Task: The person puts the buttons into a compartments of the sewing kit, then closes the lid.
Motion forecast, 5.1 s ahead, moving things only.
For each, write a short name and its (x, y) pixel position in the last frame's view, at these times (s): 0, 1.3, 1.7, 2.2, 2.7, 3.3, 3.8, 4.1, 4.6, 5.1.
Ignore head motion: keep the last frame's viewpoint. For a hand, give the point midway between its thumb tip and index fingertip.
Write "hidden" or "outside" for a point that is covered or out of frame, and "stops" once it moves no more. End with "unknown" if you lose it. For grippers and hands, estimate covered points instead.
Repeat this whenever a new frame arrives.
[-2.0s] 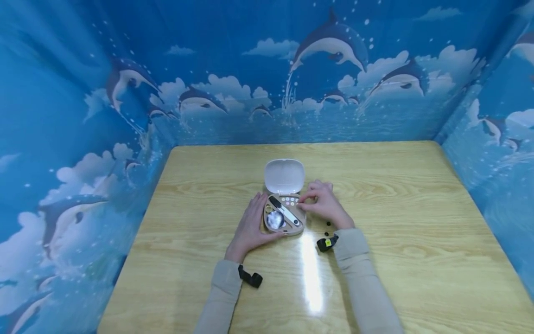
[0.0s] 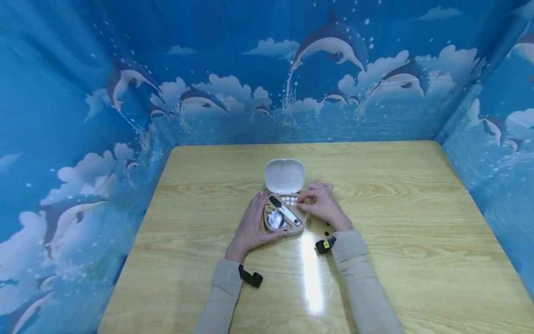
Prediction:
black button: (328, 224) (328, 224) (328, 224) (328, 224) (329, 222) (328, 222) (329, 221) (329, 220) (327, 214) (314, 205)
right hand: (297, 205) (313, 203) (325, 210) (328, 220) (328, 223) (327, 224) (328, 223) (328, 223) (328, 217) (315, 206)

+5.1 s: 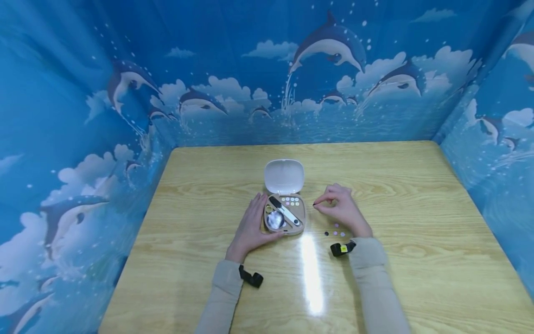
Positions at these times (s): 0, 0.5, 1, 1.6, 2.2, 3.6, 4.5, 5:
black button: (314, 205) (299, 204) (294, 207) stops
right hand: (314, 206) (300, 205) (293, 208) (292, 208) (295, 206) (333, 211) (337, 224) (338, 226)

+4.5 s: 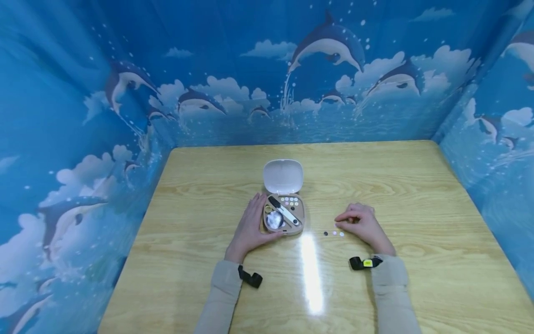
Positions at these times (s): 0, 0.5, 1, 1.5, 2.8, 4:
pale pink button: (336, 225) (335, 224) (335, 223) (335, 223) (328, 211) (298, 207)
right hand: (336, 224) (337, 225) (335, 224) (336, 224) (329, 211) (296, 208)

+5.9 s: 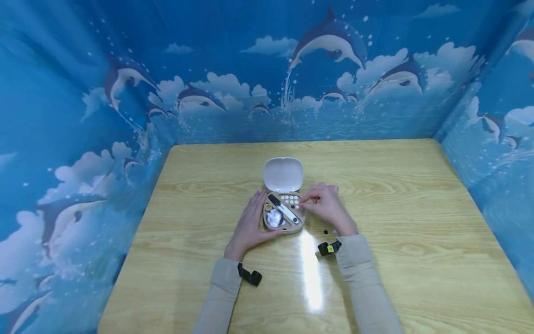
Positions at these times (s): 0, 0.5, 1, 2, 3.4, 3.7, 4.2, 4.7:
right hand: (299, 204) (311, 204) (323, 213) (326, 229) (326, 231) (325, 230) (327, 229) (325, 225)

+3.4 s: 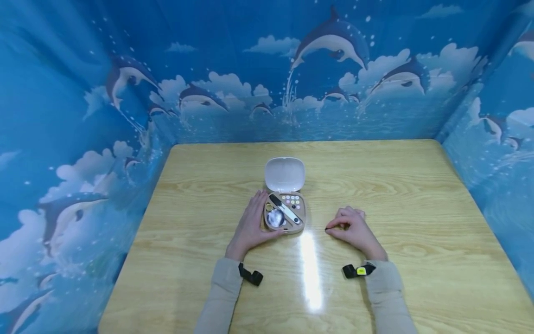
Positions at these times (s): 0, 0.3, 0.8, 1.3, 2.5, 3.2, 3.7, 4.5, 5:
dark brown button: (326, 229) (327, 228) (327, 227) (326, 223) (311, 206) (301, 206) stops
right hand: (327, 231) (326, 230) (328, 229) (327, 225) (311, 207) (300, 208) (301, 206) stops

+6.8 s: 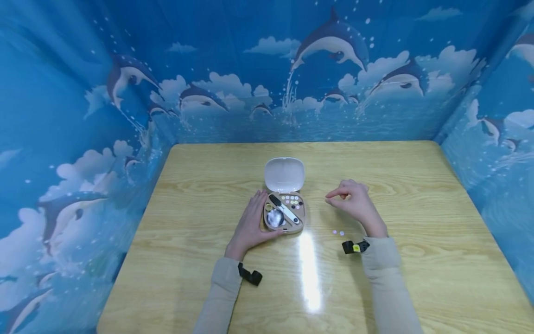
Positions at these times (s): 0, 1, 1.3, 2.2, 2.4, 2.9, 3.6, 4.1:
right hand: (326, 200) (337, 227) (335, 230) stops

